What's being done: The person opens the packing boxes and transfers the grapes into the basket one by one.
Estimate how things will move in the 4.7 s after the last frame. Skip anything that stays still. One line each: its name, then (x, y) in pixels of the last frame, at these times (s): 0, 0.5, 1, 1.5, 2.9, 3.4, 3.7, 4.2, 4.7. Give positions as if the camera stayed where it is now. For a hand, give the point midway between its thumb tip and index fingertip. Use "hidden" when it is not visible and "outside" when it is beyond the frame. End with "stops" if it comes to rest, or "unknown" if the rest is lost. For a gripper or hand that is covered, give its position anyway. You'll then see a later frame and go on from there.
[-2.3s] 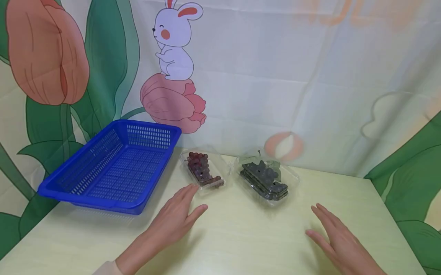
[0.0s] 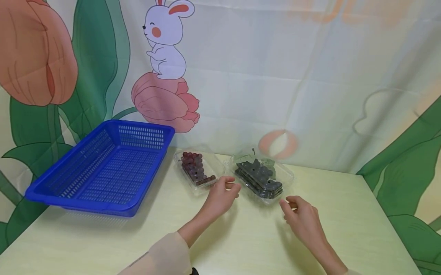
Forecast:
large clear plastic box of dark grapes: (262, 178) (262, 178) (262, 178) (262, 178) (265, 181) (267, 186) (270, 189) (270, 194) (268, 199)
left hand: (232, 176) (233, 176) (234, 176) (235, 176) (242, 184) (244, 190) (247, 194) (250, 202) (250, 211)
right hand: (271, 192) (266, 192) (262, 194) (259, 194) (258, 200) (261, 207) (264, 212) (270, 220) (274, 227)

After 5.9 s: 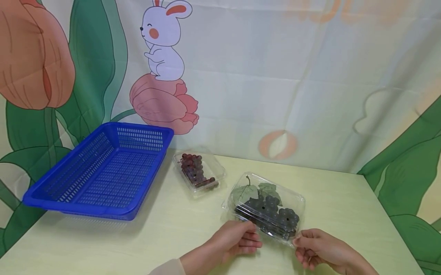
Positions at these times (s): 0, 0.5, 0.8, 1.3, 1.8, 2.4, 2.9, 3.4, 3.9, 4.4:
large clear plastic box of dark grapes: (266, 208) (266, 208) (265, 208) (265, 208) (265, 208) (265, 208) (264, 212) (263, 215) (262, 218) (261, 222)
left hand: (249, 220) (239, 213) (232, 210) (224, 204) (222, 201) (221, 204) (221, 210) (220, 213) (219, 216) (217, 222)
right hand: (280, 233) (280, 233) (280, 232) (281, 232) (281, 232) (282, 232) (282, 234) (282, 236) (284, 238) (287, 242)

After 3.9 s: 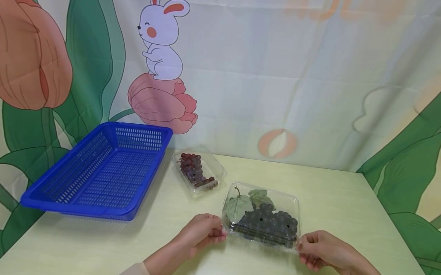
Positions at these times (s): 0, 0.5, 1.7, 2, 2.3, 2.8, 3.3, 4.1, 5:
large clear plastic box of dark grapes: (261, 218) (261, 221) (261, 228) (261, 230) (261, 231) stops
left hand: (218, 216) (216, 221) (215, 230) (215, 232) (215, 233) stops
right hand: (283, 237) (286, 241) (290, 247) (291, 248) (294, 250) stops

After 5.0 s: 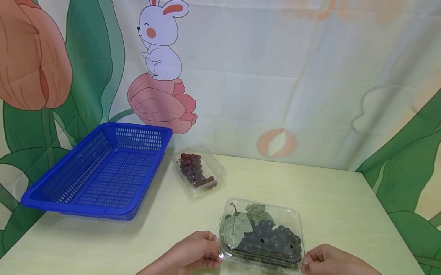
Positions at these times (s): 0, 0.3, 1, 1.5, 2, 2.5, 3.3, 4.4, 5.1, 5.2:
right hand: (292, 254) (293, 254) (296, 253) (292, 253) (292, 254) (293, 248) (272, 235) (236, 231) (220, 234) (219, 233)

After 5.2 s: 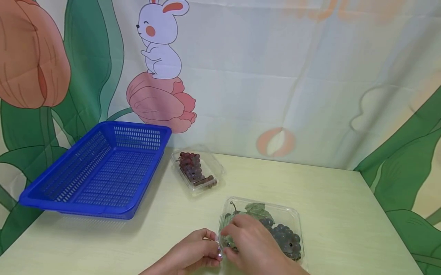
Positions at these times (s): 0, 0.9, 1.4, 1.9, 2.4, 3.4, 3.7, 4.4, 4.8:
right hand: (218, 232) (207, 236) (216, 237) (216, 238) (217, 240) (210, 240) (210, 237) (211, 236) (210, 234)

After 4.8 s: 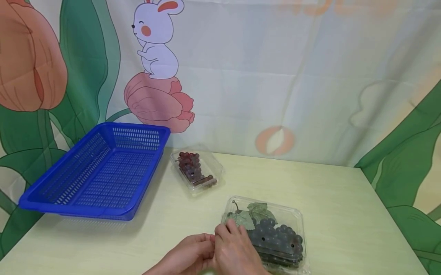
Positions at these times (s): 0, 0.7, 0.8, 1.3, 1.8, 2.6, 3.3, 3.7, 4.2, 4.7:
left hand: (216, 233) (217, 233) (217, 234) (216, 233) (216, 233) (215, 234) (215, 234) (215, 232) (215, 233) (224, 241)
right hand: (210, 234) (212, 238) (212, 240) (212, 243) (222, 231) (234, 233) (250, 236) (256, 234) stops

